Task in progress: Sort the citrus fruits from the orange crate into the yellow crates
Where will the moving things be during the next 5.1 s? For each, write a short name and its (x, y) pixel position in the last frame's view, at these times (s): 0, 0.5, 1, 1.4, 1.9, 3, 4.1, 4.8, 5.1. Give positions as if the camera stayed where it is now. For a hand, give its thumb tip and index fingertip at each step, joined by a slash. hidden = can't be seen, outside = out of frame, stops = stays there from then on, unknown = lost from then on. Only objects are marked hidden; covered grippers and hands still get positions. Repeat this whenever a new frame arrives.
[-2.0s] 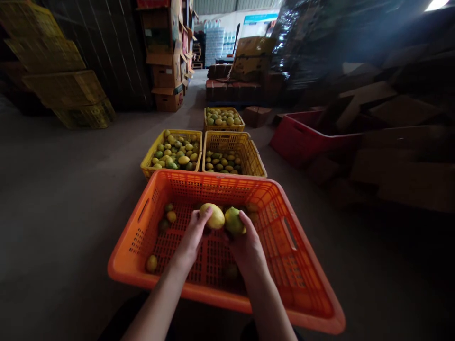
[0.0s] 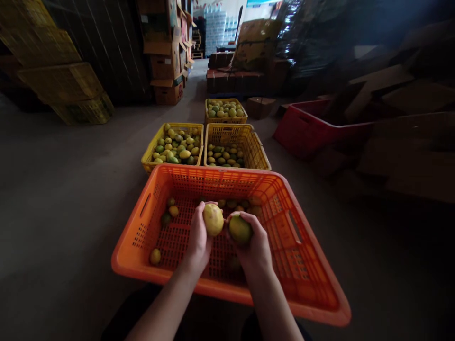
yellow lemon: (213, 220) (202, 210) (205, 212) (206, 213) (206, 213) (206, 213) (213, 218) (210, 219) (209, 219)
smooth green lemon: (240, 229) (236, 220) (243, 228) (244, 229) (240, 227) (243, 235) (248, 234) (245, 226) (242, 226)
left hand: (203, 203)/(214, 203) (195, 202)/(205, 202) (198, 204)/(208, 205) (199, 204)/(209, 206) (199, 204)/(209, 206) (201, 206)/(211, 207) (206, 208)/(216, 211) (205, 210)/(215, 213) (204, 212)/(212, 213)
right hand: (240, 214)/(236, 216) (242, 211)/(239, 209) (246, 212)/(243, 211) (247, 214)/(244, 212) (242, 213)/(241, 210) (246, 216)/(246, 218) (248, 217)/(247, 219) (252, 217)/(247, 216) (246, 218)/(242, 216)

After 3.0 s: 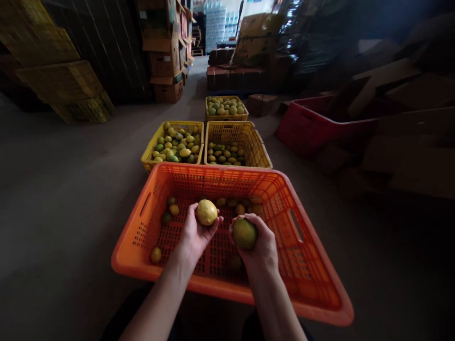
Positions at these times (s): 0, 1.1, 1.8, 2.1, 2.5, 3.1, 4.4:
smooth green lemon: (244, 234) (249, 233) (246, 225) (243, 225) (242, 226) (242, 225) (246, 227)
left hand: (201, 204)/(211, 205) (206, 207)/(216, 210) (205, 209)/(215, 211) (204, 211)/(212, 211) (204, 212)/(211, 212) (206, 213)/(215, 211) (202, 197)/(207, 197)

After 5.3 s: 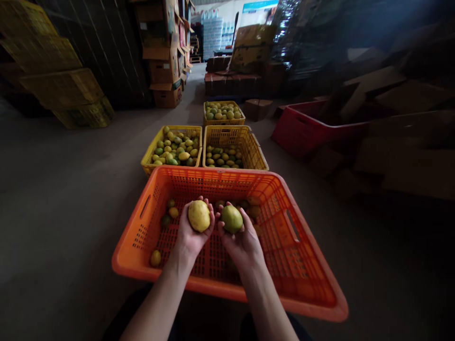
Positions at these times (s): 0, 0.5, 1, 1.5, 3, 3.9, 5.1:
yellow lemon: (199, 216) (209, 219) (215, 222) (222, 214) (232, 221) (235, 211) (235, 222)
smooth green lemon: (232, 219) (223, 208) (204, 206) (198, 216) (197, 209) (209, 200) (205, 207)
left hand: (195, 203)/(200, 197) (204, 207)/(213, 195) (194, 198)/(202, 195) (185, 193)/(196, 206) (192, 204)/(194, 203) (215, 204)/(202, 191) (199, 194)/(209, 199)
right hand: (237, 208)/(230, 203) (203, 222)/(209, 206) (206, 229)/(218, 207) (214, 229)/(224, 202) (239, 210)/(232, 214) (233, 212)/(242, 202) (237, 212)/(230, 210)

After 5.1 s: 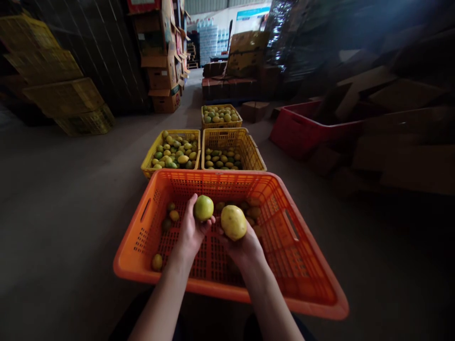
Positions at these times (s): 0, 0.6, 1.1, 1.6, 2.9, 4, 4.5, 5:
yellow lemon: (233, 222) (234, 223) (229, 220) (229, 220) (233, 222) (236, 229) (240, 222) (255, 228)
smooth green lemon: (203, 208) (205, 214) (205, 210) (205, 207) (208, 214) (212, 219) hidden hidden
left hand: (197, 196)/(207, 200) (203, 201)/(216, 204) (199, 203)/(211, 203) (199, 201)/(209, 197) (204, 205)/(214, 202) (208, 211)/(218, 207) unknown
right hand: (234, 212)/(228, 210) (237, 213)/(227, 211) (235, 211)/(224, 210) (236, 209)/(226, 207) (240, 211)/(233, 208) (241, 215)/(234, 214) (249, 211)/(244, 211) (262, 215)/(258, 214)

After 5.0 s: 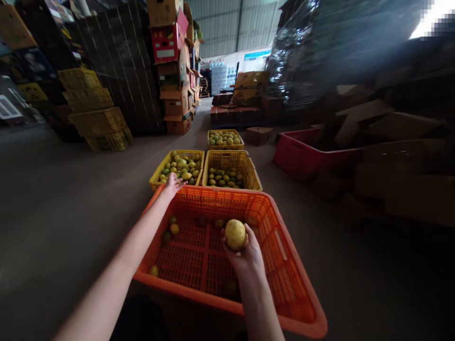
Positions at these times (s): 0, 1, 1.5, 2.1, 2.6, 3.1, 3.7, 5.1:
dark green lemon with pale patch: hidden hidden hidden (224, 235) (237, 222) (252, 228) (265, 228) (213, 225)
left hand: (176, 178)/(183, 179) (179, 257)/(177, 258) (180, 253)/(178, 255) (181, 257)/(179, 257) (184, 266)/(182, 265) (202, 230)/(209, 223) (201, 232)/(201, 227) (189, 208)/(201, 211)

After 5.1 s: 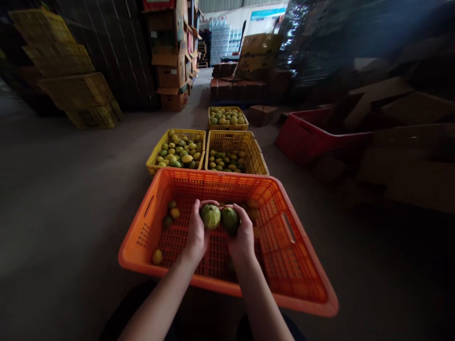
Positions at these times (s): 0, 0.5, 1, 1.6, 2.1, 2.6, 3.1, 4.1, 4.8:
dark green lemon with pale patch: (230, 220) (225, 208) (225, 212) (225, 218) (223, 218) (225, 210) (229, 211) (227, 207) (227, 217)
wrinkled light green lemon: (210, 216) (208, 210) (205, 205) (203, 211) (201, 211) (204, 204) (202, 207) (203, 205) (197, 215)
right hand: (234, 206)/(230, 206) (230, 198)/(222, 196) unknown

